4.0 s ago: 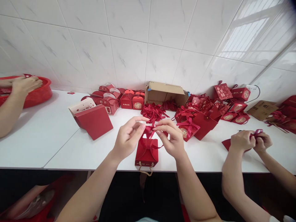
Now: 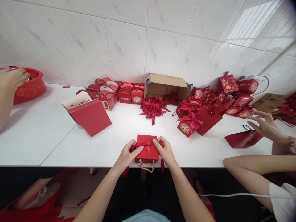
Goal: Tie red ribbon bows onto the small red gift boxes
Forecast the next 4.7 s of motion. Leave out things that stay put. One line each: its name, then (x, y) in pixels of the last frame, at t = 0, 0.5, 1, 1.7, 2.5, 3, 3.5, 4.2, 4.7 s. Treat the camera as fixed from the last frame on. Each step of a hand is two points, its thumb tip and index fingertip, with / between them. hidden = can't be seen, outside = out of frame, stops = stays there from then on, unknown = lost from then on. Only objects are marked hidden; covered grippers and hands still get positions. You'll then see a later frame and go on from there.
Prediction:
small red gift box with gold rope handle: (147, 149) (146, 149) (148, 149) (150, 151) (145, 151) (142, 155) (144, 153) stops
red satin ribbon: (148, 145) (147, 145) (148, 145) (155, 144) (147, 143) (142, 142) (147, 141) (144, 141) (145, 142)
left hand: (144, 146)/(139, 150) (142, 147)/(133, 152) (142, 146)/(136, 146) (147, 141)/(146, 134) (136, 141)/(135, 141) (144, 138)/(139, 146) (145, 143)/(144, 140) (140, 144)/(140, 146) (140, 143)/(139, 146)
right hand: (154, 140)/(159, 146) (159, 141)/(165, 150) (162, 143)/(166, 150) (161, 149)/(158, 146) (152, 142)/(148, 145) (145, 145)/(141, 144) (146, 144)/(146, 151) (148, 144)/(145, 142) (148, 145)/(145, 146)

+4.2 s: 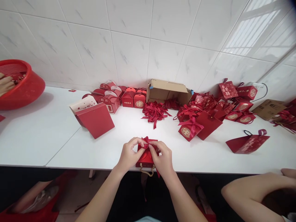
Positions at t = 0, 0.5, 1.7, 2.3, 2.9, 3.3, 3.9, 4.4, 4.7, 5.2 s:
red satin ribbon: (147, 143) (147, 145) (149, 149) (147, 149) (147, 153) (148, 153) (150, 154) stops
left hand: (142, 147)/(142, 148) (142, 146)/(142, 148) (145, 147)/(146, 147) (143, 145)/(146, 144) (142, 147)/(145, 149) (144, 147)/(144, 153) (150, 148)/(142, 150) (150, 152)/(147, 151) (150, 149)/(146, 152) (151, 153)/(148, 153)
right hand: (151, 146)/(148, 144) (150, 147)/(147, 148) (157, 150)/(155, 144) (157, 148)/(147, 146) (155, 153)/(143, 153) (154, 154)/(143, 155) (156, 152)/(147, 156) (159, 147)/(164, 147) (157, 149)/(161, 148) (160, 149)/(167, 150)

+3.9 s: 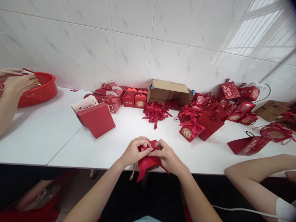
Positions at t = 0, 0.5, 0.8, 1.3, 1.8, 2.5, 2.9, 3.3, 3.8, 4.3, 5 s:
small red gift box with gold rope handle: (149, 157) (149, 157) (148, 159) (148, 160) (150, 159) (152, 158) (151, 158) (151, 158) (154, 153) (155, 154) (156, 155)
red satin ribbon: (150, 154) (154, 153) (153, 154) (152, 155) (155, 153) (156, 153) (150, 151) (149, 152) (153, 149) (156, 149) (160, 148)
left hand: (151, 148)/(142, 151) (151, 153)/(148, 152) (151, 150)/(147, 152) (152, 153)/(149, 153) (153, 152)/(152, 152) (155, 153)/(152, 147) (143, 157)/(136, 163) (145, 159)/(138, 167) (148, 156)/(142, 164) (142, 152)/(138, 160) (156, 149)/(150, 151)
right hand: (156, 153)/(148, 156) (159, 148)/(165, 147) (158, 149)/(162, 148) (161, 150)/(168, 151) (162, 149)/(169, 148) (164, 148)/(165, 143) (153, 154)/(151, 151) (153, 152)/(151, 151) (158, 148)/(155, 150) (166, 144)/(161, 141) (164, 148)/(165, 148)

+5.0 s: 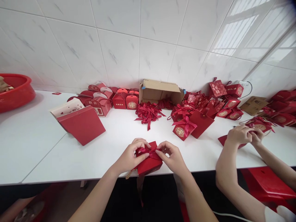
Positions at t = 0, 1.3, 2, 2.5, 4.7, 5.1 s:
small red gift box with gold rope handle: (149, 159) (151, 158) (177, 132) (187, 127) stops
red satin ribbon: (152, 152) (157, 153) (182, 125) (193, 122) stops
plain red tapered gift box: (83, 125) (83, 125) (83, 125) (83, 125) (148, 153) (146, 152)
red gift box with cream printed flap: (67, 109) (67, 109) (67, 109) (67, 109) (154, 138) (152, 139)
left hand: (148, 153)/(142, 156) (151, 153)/(146, 156) (123, 141)/(119, 139) (81, 148)/(55, 144) (131, 162)/(130, 145) (136, 159)/(137, 146)
right hand: (157, 151)/(158, 151) (162, 152)/(167, 147) (177, 136)/(188, 126) (175, 141)/(189, 131) (152, 158)/(161, 145) (142, 167)/(157, 146)

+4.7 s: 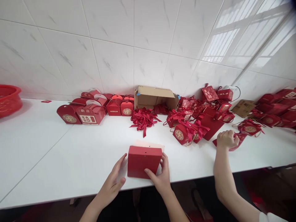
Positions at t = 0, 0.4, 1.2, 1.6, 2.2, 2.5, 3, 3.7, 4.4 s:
plain red tapered gift box: (144, 163) (142, 162) (137, 165) (133, 151) (132, 152) (132, 151) (133, 151) (133, 151) (140, 153)
red gift box with cream printed flap: (150, 146) (148, 147) (158, 151) (156, 151) (151, 152) (150, 152) (150, 152) (147, 152) (154, 151)
left hand: (126, 175)/(125, 155) (132, 171)/(132, 156) (133, 186)/(124, 162) (122, 170)/(118, 158) (124, 171)/(125, 160) (125, 172)/(126, 160) (125, 172)/(126, 160) (126, 171)/(127, 159) (135, 176)/(135, 161)
right hand: (148, 169)/(157, 154) (138, 180)/(153, 155) (150, 176)/(159, 161) (149, 167)/(166, 149) (155, 168)/(155, 152) (153, 169)/(153, 154) (153, 170)/(153, 155) (151, 172)/(151, 154) (147, 167)/(156, 151)

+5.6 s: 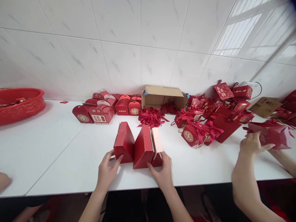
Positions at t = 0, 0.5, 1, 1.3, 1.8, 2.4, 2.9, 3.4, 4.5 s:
plain red tapered gift box: (143, 148) (134, 147) (108, 140) (97, 137) (78, 138) stops
red gift box with cream printed flap: (157, 147) (149, 145) (123, 138) (113, 134) (100, 139) stops
plain red tapered gift box: (124, 144) (114, 147) (85, 144) (75, 139) (51, 139) stops
red handled box with double-happiness label: (101, 115) (101, 115) (101, 115) (101, 115) (101, 115) (101, 115) (96, 118) (100, 116) (153, 149)
red rounded box with gold emblem: (82, 115) (82, 115) (82, 115) (82, 115) (82, 115) (82, 115) (76, 116) (81, 111) (130, 144)
left hand: (122, 156)/(118, 151) (111, 161)/(110, 160) (98, 160)/(78, 151) (86, 156)/(75, 148) (61, 161)/(38, 158) (60, 161)/(47, 157) (59, 162)/(45, 158) (59, 162)/(43, 158) unknown
right hand: (150, 163)/(159, 149) (142, 161)/(150, 149) (120, 166)/(129, 141) (114, 161)/(120, 140) (116, 121)/(112, 119) (83, 114)/(85, 111) (80, 115)/(81, 113) (92, 106)/(89, 105) (166, 142)/(163, 134)

